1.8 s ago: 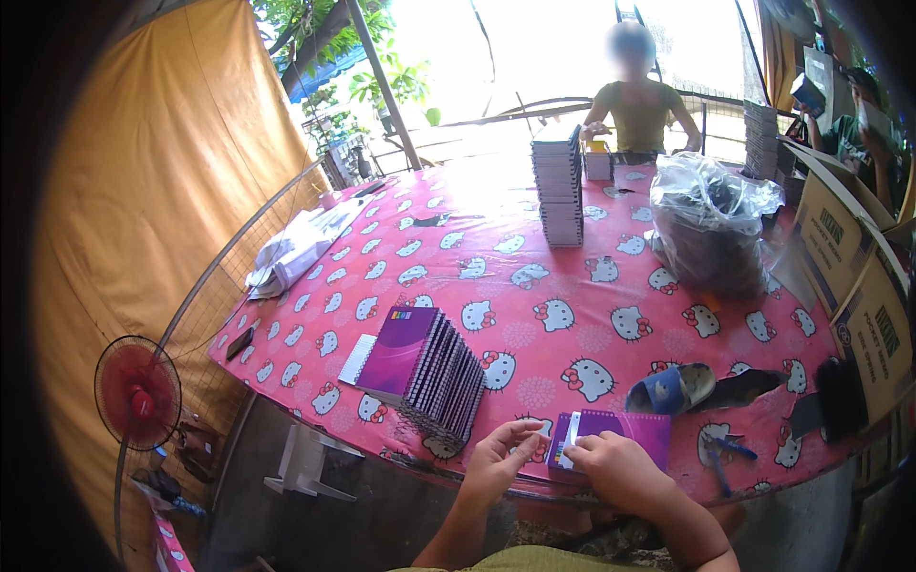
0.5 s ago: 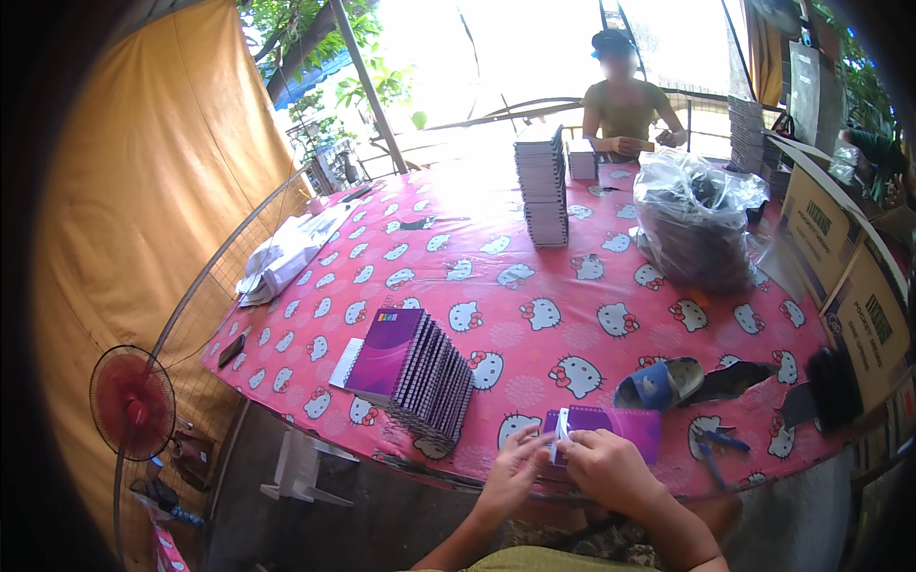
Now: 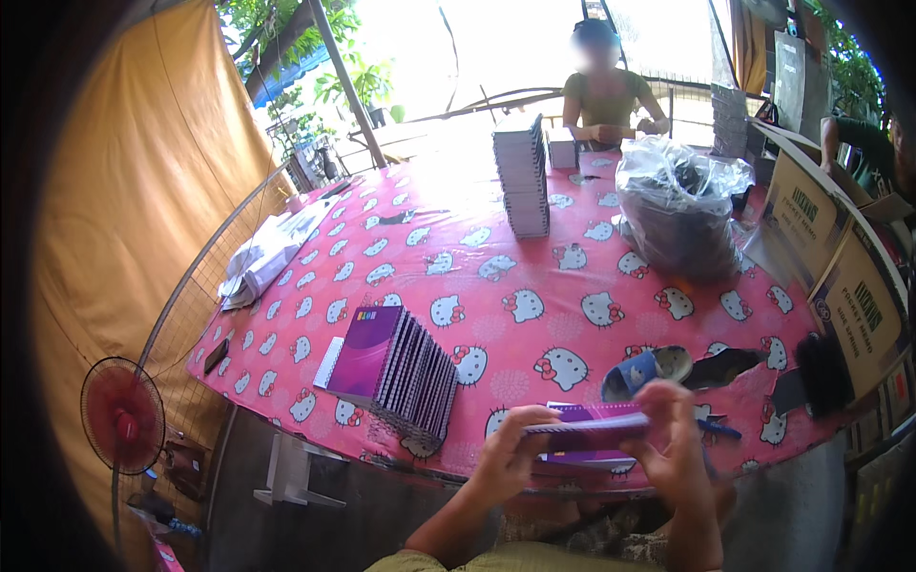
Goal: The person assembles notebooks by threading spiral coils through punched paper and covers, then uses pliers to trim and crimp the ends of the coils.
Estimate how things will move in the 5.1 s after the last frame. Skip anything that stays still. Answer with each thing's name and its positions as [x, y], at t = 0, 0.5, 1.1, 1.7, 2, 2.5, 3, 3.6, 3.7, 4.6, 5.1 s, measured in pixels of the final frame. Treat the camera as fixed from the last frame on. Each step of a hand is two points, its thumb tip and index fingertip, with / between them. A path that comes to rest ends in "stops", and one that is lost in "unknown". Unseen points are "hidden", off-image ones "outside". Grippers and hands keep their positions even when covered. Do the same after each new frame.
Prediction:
purple notebook: [590, 430] [592, 435] [609, 434] [604, 434] [597, 437] [601, 437] [601, 436] [601, 440] [608, 437] [605, 429] [603, 429]
blue slide sandal: [646, 373] [646, 373] [646, 373] [646, 373] [646, 373] [646, 373] [646, 373] [646, 373] [649, 375] [683, 395] [618, 358]
black spiral coil: hidden hidden hidden hidden hidden [667, 428] [667, 427] [664, 440] [669, 437] [686, 444] [612, 412]
left hand: [549, 437]/[553, 413] [574, 433]/[573, 396] [601, 422]/[602, 413] [607, 427]/[607, 412] [616, 432]/[610, 415] [614, 433]/[608, 418] [614, 434]/[608, 418] [607, 435]/[609, 422] [615, 432]/[616, 418] [621, 426]/[609, 398] [570, 411]/[558, 381]
right hand: [615, 440]/[637, 402] [600, 438]/[622, 426] [786, 380]/[796, 372] [811, 357]/[817, 345] [713, 396]/[711, 381] [648, 431]/[654, 414] [651, 432]/[650, 421] [681, 386]/[671, 359] [686, 380]/[676, 353] [674, 383]/[666, 379] [641, 367]/[640, 335]

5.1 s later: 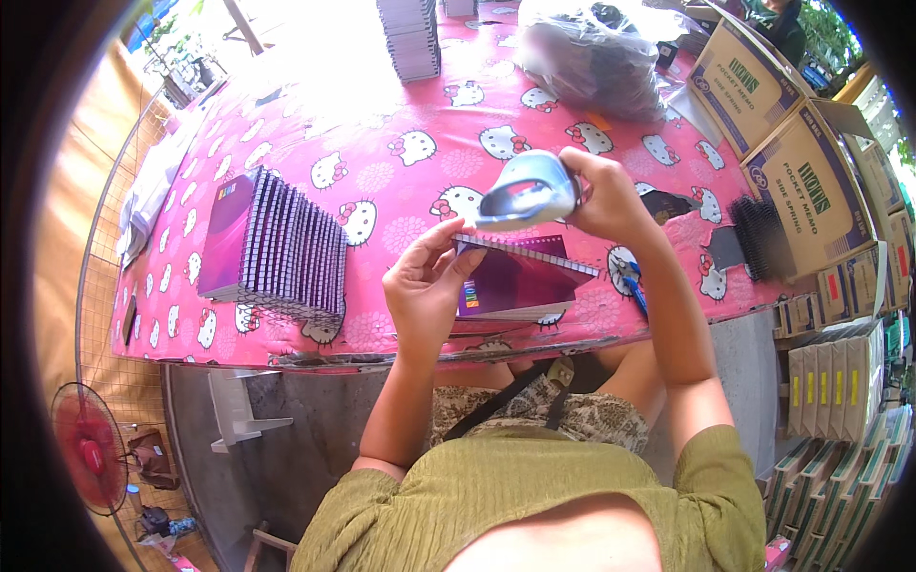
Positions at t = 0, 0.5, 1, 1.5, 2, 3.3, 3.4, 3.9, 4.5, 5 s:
purple notebook: [521, 277] [512, 250] [502, 270] [508, 271] [217, 222] [225, 228] stops
purple notebook: [541, 247] [541, 247] [541, 247] [541, 247] [541, 247] [542, 273] [542, 272] [562, 278] [554, 269] [513, 285]
blue slide sandal: [530, 192] [569, 192] stops
blue-handled pliers: [631, 280] [631, 280] [572, 333] [552, 343] [633, 280] [641, 288] stops
black spiral coil: [530, 255] [519, 240] [540, 270] [543, 273] [189, 210] hidden hidden hidden hidden hidden
left hand: [477, 256]/[457, 222] [482, 261]/[458, 247] [522, 311]/[517, 306] [512, 312]/[513, 309] [175, 250]/[172, 270] [477, 271]/[477, 255] [474, 274]/[474, 260] [465, 277]/[473, 261] [461, 261]/[457, 270] [475, 290]/[441, 220]
right hand: [559, 203]/[554, 166] [601, 250]/[629, 204] [567, 358]/[578, 314] [560, 349]/[541, 342] [634, 288]/[649, 271] [580, 269]/[585, 249] [581, 269]/[585, 250] [598, 271]/[595, 248] [595, 266]/[597, 246] [547, 283]/[568, 258]

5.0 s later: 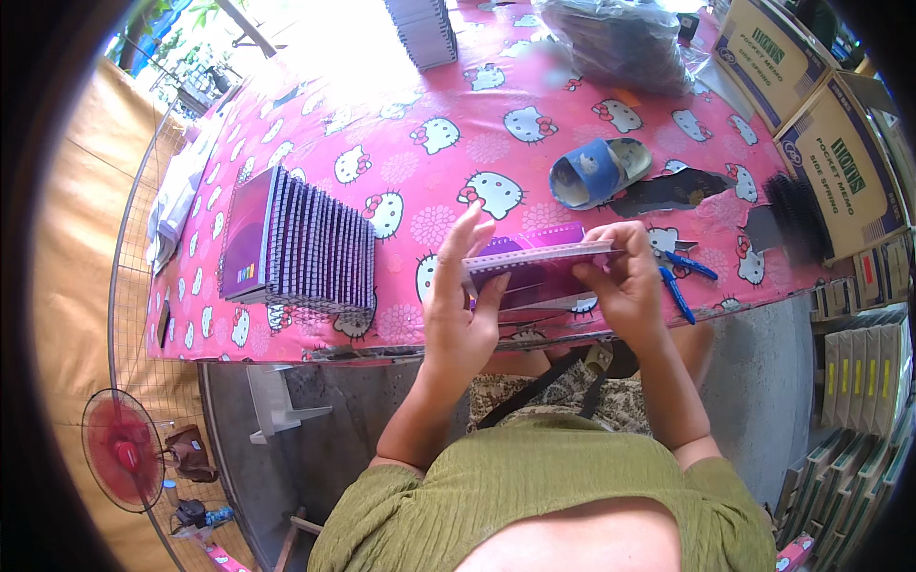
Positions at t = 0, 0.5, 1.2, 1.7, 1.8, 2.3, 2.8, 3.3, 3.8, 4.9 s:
black spiral coil: hidden hidden hidden hidden hidden hidden hidden [612, 269] [614, 265] [584, 269]
left hand: [503, 277]/[462, 208] [543, 276]/[533, 230] [530, 272]/[529, 249] [529, 269]/[528, 247] [532, 261]/[532, 243] [536, 263]/[533, 247] [553, 272]/[552, 254] [546, 270]/[542, 249] stops
right hand: [578, 268]/[598, 241] [547, 283]/[568, 246] [733, 196]/[763, 177] [762, 205]/[765, 208] [749, 198]/[760, 201] [802, 168]/[806, 157] unknown

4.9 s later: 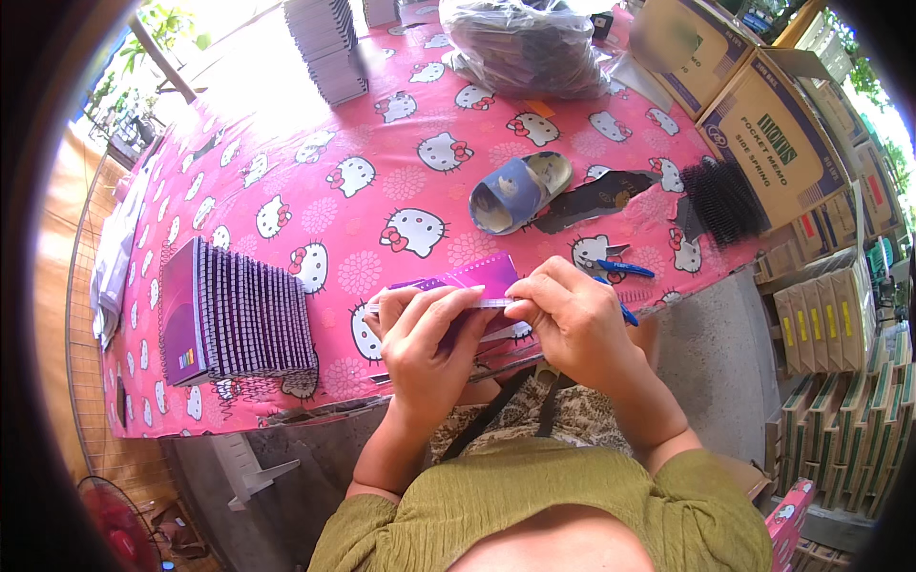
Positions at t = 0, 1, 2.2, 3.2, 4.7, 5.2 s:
purple notebook: [477, 316] [485, 305] [473, 311] [440, 286] [369, 342] [199, 298]
blue slide sandal: [520, 192] [537, 173] [513, 180] [540, 200] stops
black spiral coil: [518, 302] [575, 301] [478, 288] [459, 259] [353, 328] [166, 294]
left hand: [483, 312]/[475, 293] [491, 303]/[480, 264] [420, 306]/[407, 279] [435, 308]/[414, 303] [358, 364]/[299, 351] [153, 373]/[179, 326]
right hand: [508, 314]/[519, 289] [559, 201]/[558, 155] [553, 195]/[540, 151] [605, 274]/[635, 233] [412, 343]/[330, 344] [200, 250]/[191, 234]

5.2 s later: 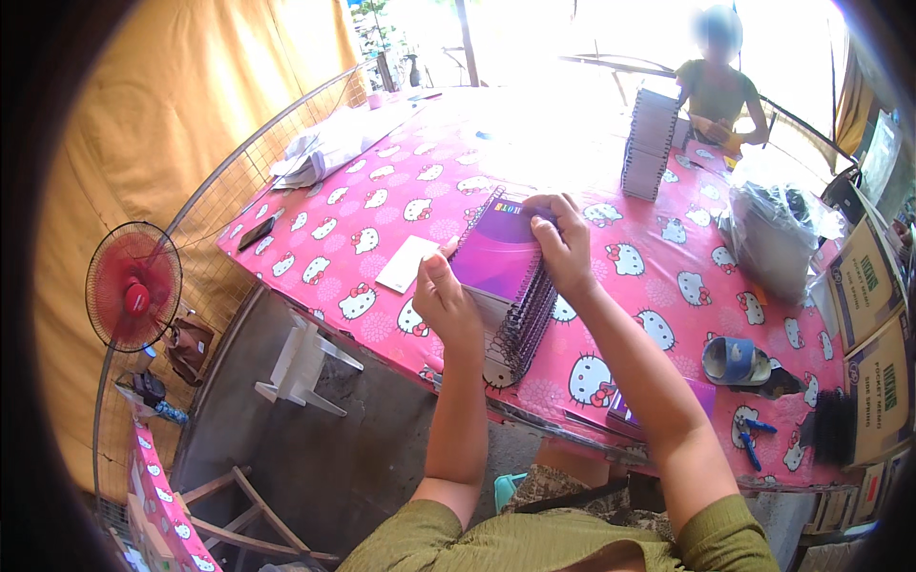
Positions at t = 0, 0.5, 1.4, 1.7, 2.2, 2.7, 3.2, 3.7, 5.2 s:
left hand: [422, 256]/[454, 247] [442, 438]/[444, 390] [593, 352]/[597, 341] [594, 353]/[599, 341] [610, 357]/[610, 343] [638, 381]/[632, 347] [643, 382]/[650, 359] [667, 389]/[674, 381] [683, 405]/[685, 392]
right hand: [535, 220]/[529, 201] [848, 335]/[859, 316] [614, 424]/[617, 411] [618, 418]/[617, 412] [647, 421]/[630, 407] [670, 433]/[673, 403] [681, 409]/[697, 396] [716, 399]/[730, 385] [711, 407]/[712, 403]

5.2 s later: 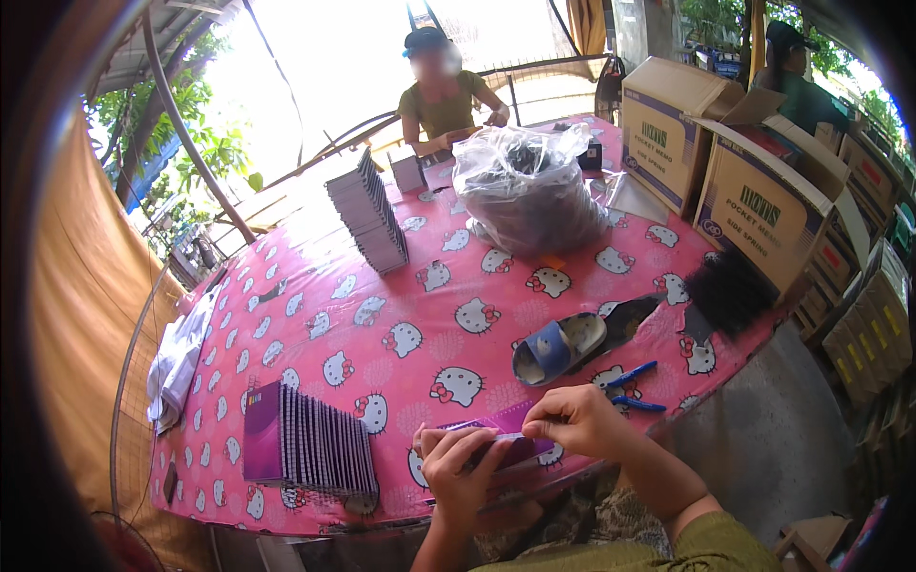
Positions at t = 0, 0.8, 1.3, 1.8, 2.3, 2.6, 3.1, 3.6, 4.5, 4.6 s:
blue slide sandal: [560, 347] [560, 347] [560, 347] [560, 347] [560, 347] [560, 347] [550, 337] [559, 404] [490, 386] [521, 334]
black spiral coil: [551, 425] [551, 417] [550, 415] [544, 422] [526, 430] [568, 423] [576, 429] [556, 428] [521, 426] [514, 417]
left hand: [503, 442]/[489, 435] [506, 429]/[490, 428] [506, 426]/[491, 421] [504, 434]/[495, 424] [499, 438]/[493, 429] [504, 442]/[494, 428] [508, 439]/[489, 421] [511, 440]/[483, 422] [447, 442]/[432, 420] [449, 441]/[436, 422]
right hand: [526, 429]/[528, 422] [533, 415]/[532, 408] [540, 426]/[534, 409] [525, 430]/[530, 418] [522, 431]/[526, 425] [568, 360]/[560, 342] [579, 358]/[573, 332] [553, 406]/[548, 370] [522, 385]/[503, 359] [554, 354]/[543, 321]

